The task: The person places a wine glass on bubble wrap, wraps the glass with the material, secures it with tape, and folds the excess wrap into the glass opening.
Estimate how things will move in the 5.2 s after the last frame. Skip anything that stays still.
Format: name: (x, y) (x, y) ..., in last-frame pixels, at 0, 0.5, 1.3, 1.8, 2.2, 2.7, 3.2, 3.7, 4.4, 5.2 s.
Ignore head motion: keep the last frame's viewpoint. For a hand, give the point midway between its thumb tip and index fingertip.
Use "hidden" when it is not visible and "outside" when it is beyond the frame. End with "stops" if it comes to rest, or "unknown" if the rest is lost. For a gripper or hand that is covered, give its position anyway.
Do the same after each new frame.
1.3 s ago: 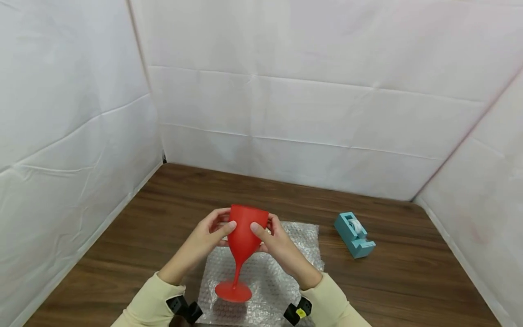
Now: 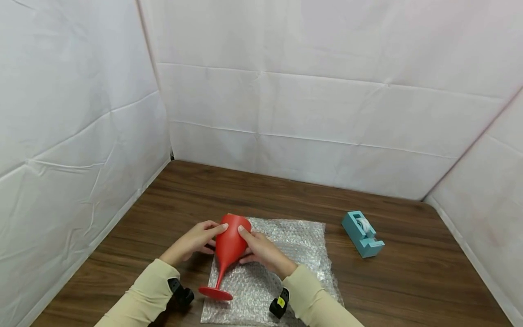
red plastic wine glass: (229, 251) (229, 251) (235, 252) (239, 251) (242, 251) (246, 251) (250, 251) (255, 252) (258, 252) (263, 252)
left hand: (228, 227) (227, 227) (234, 227) (237, 226) (239, 222) (242, 221) (246, 224) (251, 226) (253, 225) (258, 224)
right hand: (240, 230) (241, 234) (251, 233) (258, 232) (264, 230) (268, 230) (272, 232) (274, 231) (277, 233) (282, 236)

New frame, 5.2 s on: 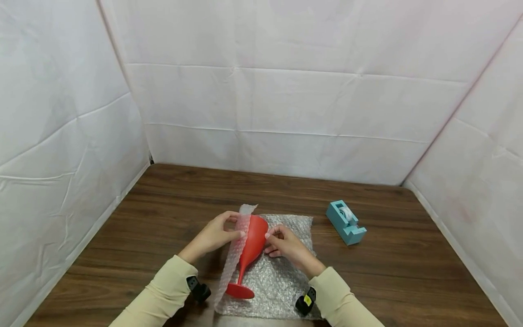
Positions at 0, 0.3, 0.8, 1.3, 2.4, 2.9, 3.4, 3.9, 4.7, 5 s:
red plastic wine glass: (251, 250) (253, 249) (255, 249) (258, 248) (260, 249) (261, 250) (263, 250) stops
left hand: (244, 223) (247, 223) (251, 223) (256, 223) (266, 223) (270, 224) (271, 223) (269, 224) stops
right hand: (268, 232) (270, 234) (272, 235) (274, 236) (277, 237) (278, 238) (280, 238) (280, 239) (284, 240) (286, 241)

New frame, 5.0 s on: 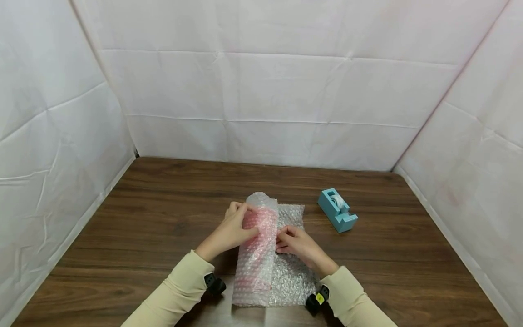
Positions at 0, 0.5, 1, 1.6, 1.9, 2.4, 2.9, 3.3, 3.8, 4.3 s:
clear bubble wrap sheet: (264, 253) (267, 253) (268, 252) (270, 252) (271, 253) (274, 252) (275, 252) (277, 252) (281, 251) (283, 251)
red plastic wine glass: (259, 242) (262, 242) (264, 242) (266, 242) (267, 243) (270, 242) (271, 241) (273, 241) (276, 241) (278, 241)
left hand: (260, 220) (266, 219) (268, 218) (270, 219) (273, 219) (273, 218) (270, 218) (270, 217) (273, 218) (276, 217)
right hand: (279, 233) (282, 236) (283, 237) (282, 234) (281, 235) (284, 234) (287, 235) (290, 231) (296, 231) (298, 231)

